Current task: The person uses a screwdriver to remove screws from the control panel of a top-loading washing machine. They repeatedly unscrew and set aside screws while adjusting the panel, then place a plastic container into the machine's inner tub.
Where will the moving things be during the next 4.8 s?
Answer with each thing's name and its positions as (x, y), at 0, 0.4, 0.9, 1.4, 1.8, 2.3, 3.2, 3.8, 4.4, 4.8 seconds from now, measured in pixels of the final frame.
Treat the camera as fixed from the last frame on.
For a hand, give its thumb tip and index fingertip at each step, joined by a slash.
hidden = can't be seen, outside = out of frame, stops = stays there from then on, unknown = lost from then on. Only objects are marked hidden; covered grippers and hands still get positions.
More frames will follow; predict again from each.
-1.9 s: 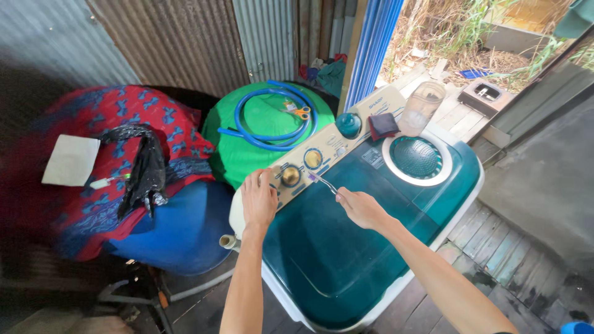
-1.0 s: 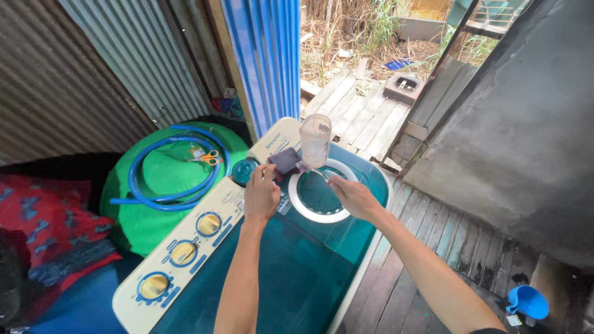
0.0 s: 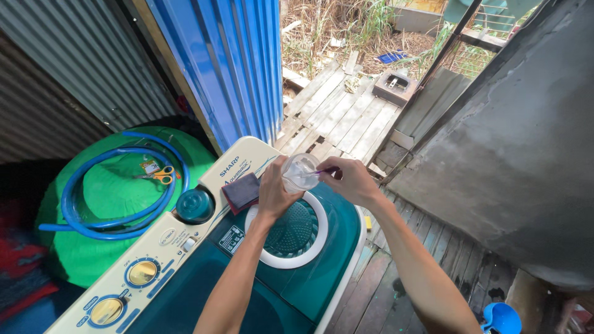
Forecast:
purple and white toothbrush: (320, 172) (312, 175) (313, 184) (319, 178) (322, 181) (328, 185) (362, 189) (362, 197) (336, 179) (315, 173)
clear plastic container: (299, 174) (303, 177) (310, 181) (314, 183) (317, 185) (324, 186) (350, 192) (353, 199) (293, 187) (269, 171)
left hand: (307, 187)/(286, 156) (310, 194)/(291, 159) (314, 200)/(298, 164) (318, 202)/(305, 165) (321, 203)/(310, 165) (325, 205)/(318, 166) (350, 212)/(349, 171) (356, 220)/(354, 177) (310, 206)/(277, 174) (286, 187)/(250, 160)
right hand: (321, 175)/(319, 168) (313, 179)/(314, 174) (315, 180)/(315, 177) (321, 180)/(323, 176) (323, 180)/(326, 177) (327, 182)/(329, 180) (364, 187)/(362, 187) (366, 192)/(364, 191) (357, 179)/(354, 175) (331, 179)/(324, 172)

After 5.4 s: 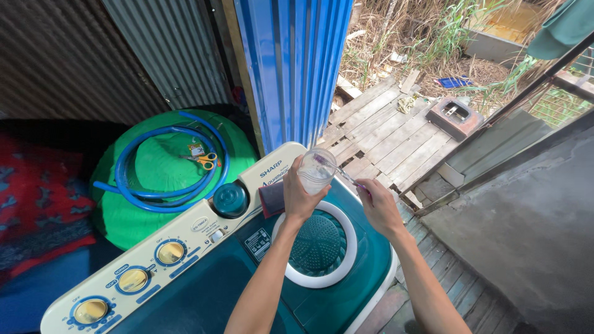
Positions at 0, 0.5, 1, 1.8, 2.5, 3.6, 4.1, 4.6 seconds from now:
purple and white toothbrush: (349, 178) (341, 182) (280, 212) (172, 269) (158, 270) (140, 269) (143, 273) (130, 280)
clear plastic container: (316, 172) (310, 176) (301, 176) stops
left hand: (329, 188)/(300, 155) (320, 198)/(280, 163) (254, 230)/(219, 199) (122, 313)/(91, 302) (113, 301)/(95, 303) (111, 301)/(104, 303) (102, 301)/(96, 311) outside
right hand: (359, 188)/(356, 182) (350, 194)/(345, 190) (295, 229)/(290, 226) (184, 276)/(184, 269) (165, 271)/(166, 265) (150, 270)/(155, 263) (153, 280)/(161, 273) (144, 284)/(152, 273)

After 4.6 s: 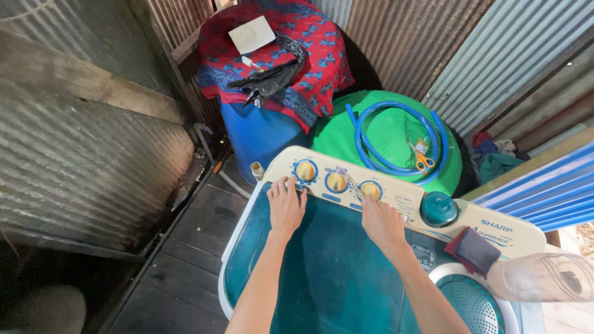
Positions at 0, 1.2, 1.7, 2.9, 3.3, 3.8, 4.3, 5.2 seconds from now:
purple and white toothbrush: (358, 191) (344, 201) (348, 186) (341, 190) (335, 183) (323, 178) (312, 175) (342, 184)
left hand: (304, 190)/(294, 177) (301, 192)/(292, 173) (296, 192)/(288, 174) (291, 193)/(284, 172) (290, 193)/(283, 172) (289, 193)/(280, 170) (281, 184)/(278, 161) (282, 184)/(281, 160)
right hand: (364, 203)/(369, 203) (350, 207)/(355, 208) (352, 201)/(357, 202) (343, 203)/(348, 204) (336, 195)/(342, 196) (326, 188)/(331, 191) (315, 185)/(321, 187) (347, 201)/(352, 202)

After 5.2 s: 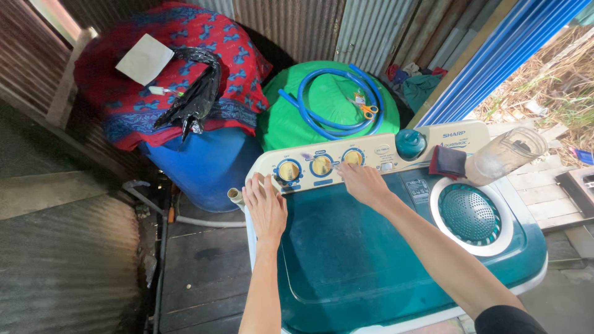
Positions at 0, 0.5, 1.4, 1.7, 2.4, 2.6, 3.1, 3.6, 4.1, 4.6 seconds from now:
purple and white toothbrush: (330, 166) (329, 184) (322, 186) (314, 184) (323, 172) (312, 174) (320, 173) (300, 174) (301, 180) (319, 176)
left hand: (279, 196)/(267, 175) (281, 195)/(268, 175) (283, 215)/(266, 203) (295, 216)/(276, 208) (296, 209)/(276, 207) stops
right hand: (343, 178)/(347, 176) (343, 187)/(345, 182) (333, 186)/(334, 181) (329, 183)/(327, 180) (332, 164)/(332, 164) (318, 169)/(321, 167) (333, 172)/(334, 172) (310, 177)/(314, 175) (309, 179)/(314, 177) (330, 172)/(332, 171)

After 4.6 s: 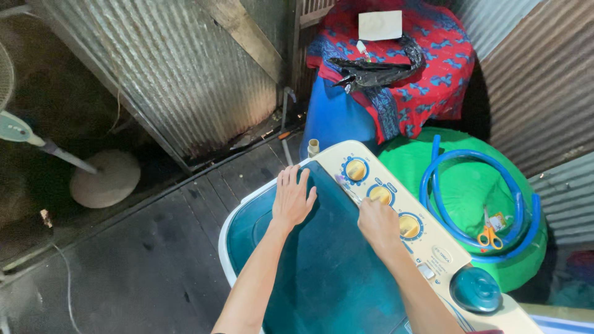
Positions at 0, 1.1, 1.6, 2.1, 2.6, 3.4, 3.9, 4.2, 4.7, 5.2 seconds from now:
purple and white toothbrush: (356, 199) (350, 185) (365, 215) (358, 205) (341, 195) (344, 200) (328, 197) (332, 181) (332, 193) (325, 187)
left hand: (315, 188)/(307, 169) (312, 191)/(306, 174) (312, 194)/(306, 175) (312, 194)/(305, 176) (309, 194)/(304, 176) (303, 193)/(305, 172) (302, 182)/(305, 163) (301, 179)/(304, 160) stops
right hand: (366, 207)/(369, 210) (355, 194)/(360, 198) (371, 221)/(377, 224) (361, 215)/(369, 219) (343, 203)/(350, 207) (344, 212)/(352, 213) (323, 207)/(329, 211) (322, 189)/(321, 197) (324, 198)/(315, 208) (316, 189)/(307, 200)

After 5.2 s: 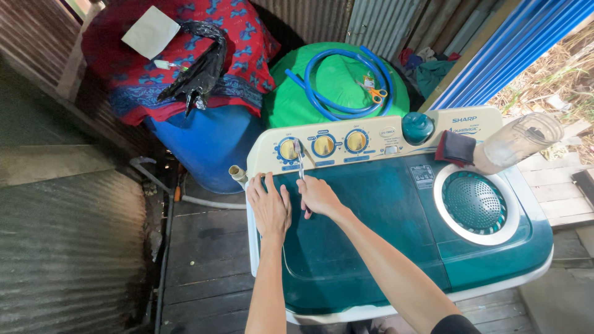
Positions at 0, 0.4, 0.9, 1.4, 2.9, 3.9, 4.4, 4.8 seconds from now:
purple and white toothbrush: (302, 173) (301, 176) (297, 169) (312, 163) (326, 167) (335, 161) (347, 174) (384, 173)
left hand: (283, 187)/(268, 173) (283, 187)/(269, 174) (282, 186)/(269, 173) (282, 185)/(269, 173) (287, 187)/(274, 172) (287, 188)/(274, 173) (288, 189)/(274, 175) (293, 192)/(281, 176)
right hand: (299, 181)/(302, 195) (299, 184)/(300, 197) (295, 174)/(294, 188) (312, 174)/(316, 181) (342, 169)/(345, 162) (346, 170)/(348, 163) (354, 181)/(361, 178) (392, 181)/(399, 182)

